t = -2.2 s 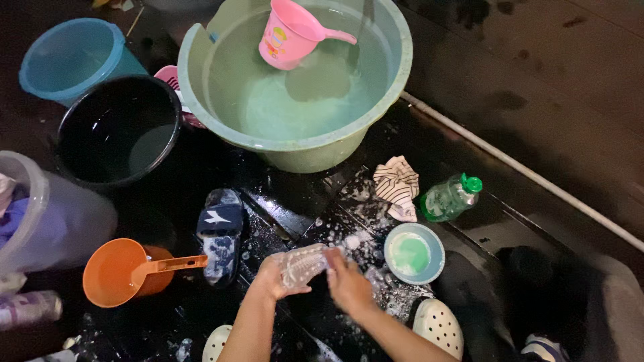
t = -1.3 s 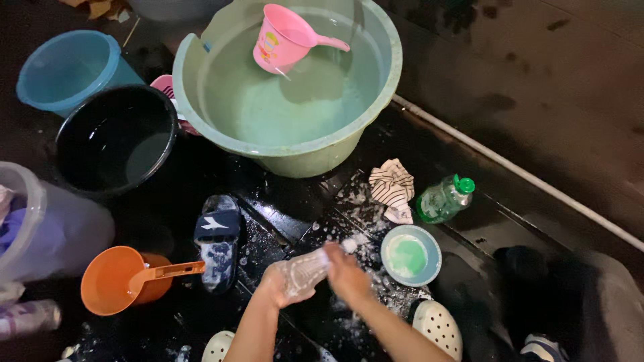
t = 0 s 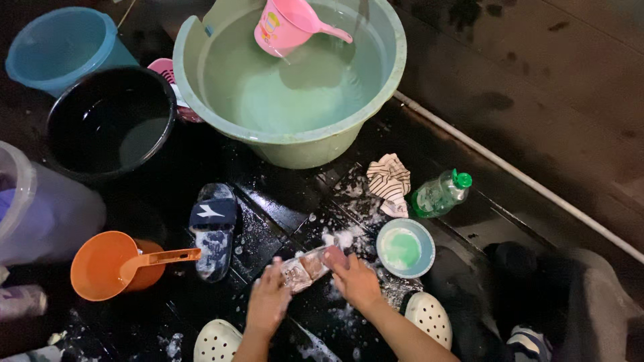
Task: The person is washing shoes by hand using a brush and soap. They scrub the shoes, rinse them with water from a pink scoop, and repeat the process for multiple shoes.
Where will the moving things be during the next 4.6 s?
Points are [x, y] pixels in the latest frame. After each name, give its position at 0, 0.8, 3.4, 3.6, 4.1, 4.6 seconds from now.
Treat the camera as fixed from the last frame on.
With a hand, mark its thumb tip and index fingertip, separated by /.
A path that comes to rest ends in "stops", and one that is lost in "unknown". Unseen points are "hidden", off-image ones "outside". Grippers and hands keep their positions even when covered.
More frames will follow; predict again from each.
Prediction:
small brown sandal: [304, 269] [295, 256] [238, 201] stops
small brown sandal: hidden hidden hidden hidden [489, 198] [274, 257]
purple scrub brush: [333, 258] [309, 259] outside outside [521, 263] [345, 251]
left hand: [286, 295]/[283, 293] [286, 253]/[282, 256] [311, 279]/[309, 267] [304, 263]/[304, 251] [365, 243]/[371, 215] [257, 234]/[277, 230]
right hand: [335, 276]/[336, 265] [311, 282]/[306, 269] outside outside [501, 251]/[505, 236] [341, 234]/[347, 243]

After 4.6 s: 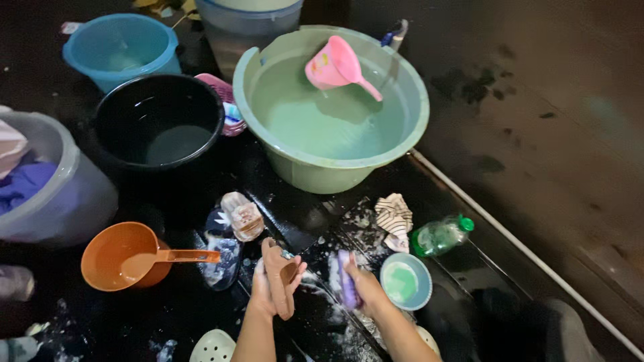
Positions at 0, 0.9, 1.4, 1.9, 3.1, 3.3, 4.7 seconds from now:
small brown sandal: [243, 216] [243, 216] [243, 216] [245, 220] [305, 278] [300, 279] [305, 287]
small brown sandal: [279, 278] [305, 246] [317, 257] [305, 286] stops
purple scrub brush: [347, 280] hidden hidden [357, 300] stops
pink water scoop: [334, 64] [349, 77] [356, 90] [339, 102] [295, 186] [299, 187] [303, 182]
left hand: [265, 252]/[286, 252] [299, 244]/[304, 233] [314, 251]/[324, 251] [261, 235]/[255, 246] [298, 246]/[294, 230] [285, 242]/[287, 237] [300, 250]/[302, 238]
right hand: [343, 264]/[344, 273] [364, 74]/[351, 98] [348, 102]/[345, 107] [334, 122]/[326, 130] [305, 225]/[292, 234] [306, 223]/[295, 236] [308, 219]/[297, 230]

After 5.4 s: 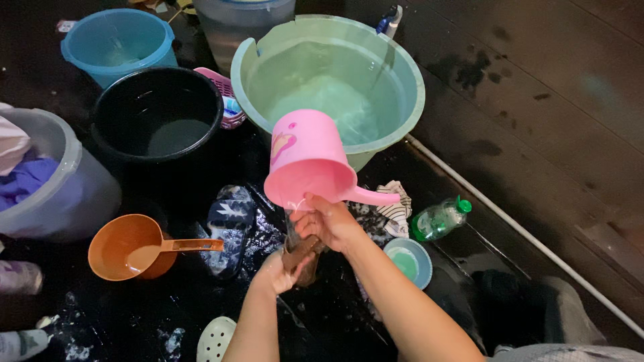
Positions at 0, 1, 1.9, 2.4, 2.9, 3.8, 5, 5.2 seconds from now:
small brown sandal: [300, 252] [308, 255] [274, 217] [289, 219] [301, 239] [305, 237] outside hidden
pink water scoop: [309, 161] [304, 198] [354, 124] [327, 120] [301, 133] [324, 107] [369, 77] [369, 77]
left hand: [293, 247]/[306, 248] [293, 236]/[303, 237] [293, 228]/[309, 221] [301, 229]/[312, 227] [294, 230]/[306, 230] [309, 218]/[313, 207] [268, 222]/[278, 217] [276, 225]/[280, 222]
right hand: [309, 195]/[299, 205] [306, 220]/[299, 223] [361, 132]/[361, 137] [336, 143]/[325, 150] [311, 159]/[304, 170] [322, 140]/[311, 147] outside [324, 68]/[317, 70]

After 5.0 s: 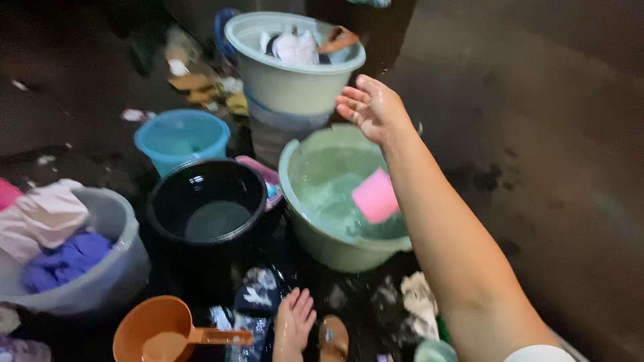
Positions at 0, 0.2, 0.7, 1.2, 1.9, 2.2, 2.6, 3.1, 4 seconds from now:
small brown sandal: [333, 339] [333, 339] [335, 332] [340, 320] [357, 345] [350, 348] [344, 341] [358, 344] [343, 306]
purple scrub brush: [384, 358] [384, 358] [381, 361] [393, 344] [366, 353] [341, 353] [322, 354] [362, 334] [336, 312]
left hand: [290, 295]/[298, 290] [297, 299]/[300, 296] [325, 344]/[304, 337] [325, 336]/[310, 321] [322, 340]/[342, 348] [319, 346]/[338, 349] [312, 345]/[322, 348] [333, 337]/[352, 340] [321, 337]/[337, 333]
right hand: [362, 80]/[356, 79] [368, 166]/[359, 165] outside outside/[402, 346] outside/[367, 342] outside/[352, 344] outside/[327, 347] [362, 343]/[366, 325] [326, 328]/[332, 315]

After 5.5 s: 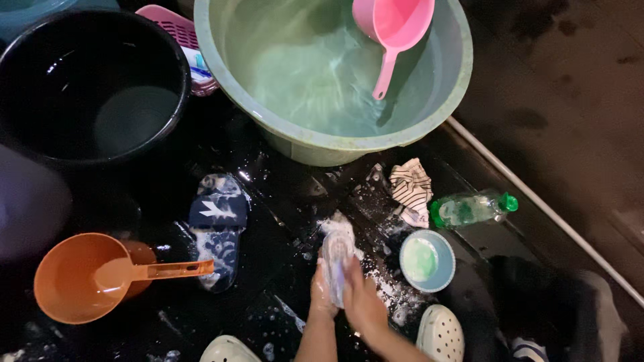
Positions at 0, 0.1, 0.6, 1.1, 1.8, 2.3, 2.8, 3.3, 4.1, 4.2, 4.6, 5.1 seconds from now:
small brown sandal: [336, 263] [336, 265] [338, 259] [340, 262] [341, 258] [340, 259] [334, 255] [336, 267] [309, 257] [304, 259] [359, 286] [358, 283]
purple scrub brush: [344, 271] [345, 240] [351, 266] [350, 297] [344, 277] [341, 299] [329, 244] [343, 220] [332, 273] [329, 306] [371, 227] [377, 225]
left hand: [319, 258]/[335, 248] [321, 257]/[337, 246] [319, 255]/[335, 244] [319, 257]/[338, 249] [321, 256]/[339, 250] [321, 258]/[339, 251] [318, 254]/[339, 248] [319, 255]/[335, 240] [298, 249]/[314, 238] [291, 248]/[308, 240] [346, 260]/[358, 248] [369, 275]/[360, 245]
right hand: [347, 288]/[357, 261] [342, 250]/[350, 227] [350, 283]/[359, 258] [347, 312]/[353, 279] [343, 296]/[347, 269] [337, 319]/[337, 285] [323, 263]/[325, 242] [336, 235]/[342, 214] [332, 294]/[337, 259] [328, 319]/[332, 280] [368, 234]/[373, 211] [382, 229]/[383, 212]

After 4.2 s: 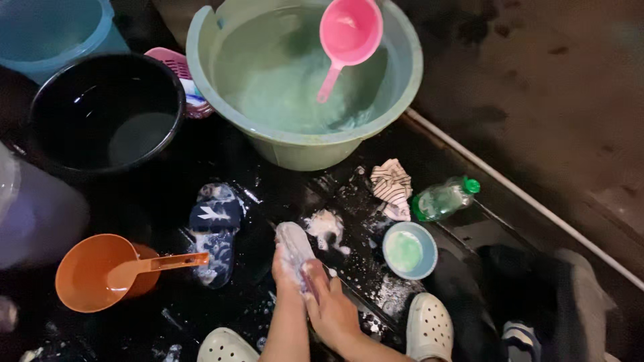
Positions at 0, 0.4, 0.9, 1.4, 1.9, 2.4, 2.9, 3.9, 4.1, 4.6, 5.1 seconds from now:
small brown sandal: [296, 254] [339, 265] [338, 262] [330, 258] [318, 261] [305, 239] [310, 242] [334, 252] [307, 240] [321, 247] [336, 250]
purple scrub brush: [310, 280] [344, 211] [349, 209] [349, 220] [332, 235] [332, 268] [334, 245] [352, 202] [328, 251] [343, 230] [361, 205]
left hand: [283, 244]/[300, 237] [325, 241]/[337, 233] [345, 253]/[339, 230] [337, 273]/[336, 237] [326, 251]/[328, 234] [306, 249]/[314, 229] [313, 248]/[318, 224] [329, 247]/[340, 234] [307, 234]/[320, 224] [317, 229]/[330, 233] [325, 242]/[336, 248]
right hand: [309, 291]/[312, 258] [341, 216]/[346, 198] [353, 211]/[356, 199] [351, 223]/[354, 210] [340, 242]/[344, 223] [338, 262]/[340, 244] [332, 262]/[341, 230] [352, 208]/[357, 190] [332, 261]/[337, 234] [350, 230]/[350, 213] [364, 203]/[366, 188]

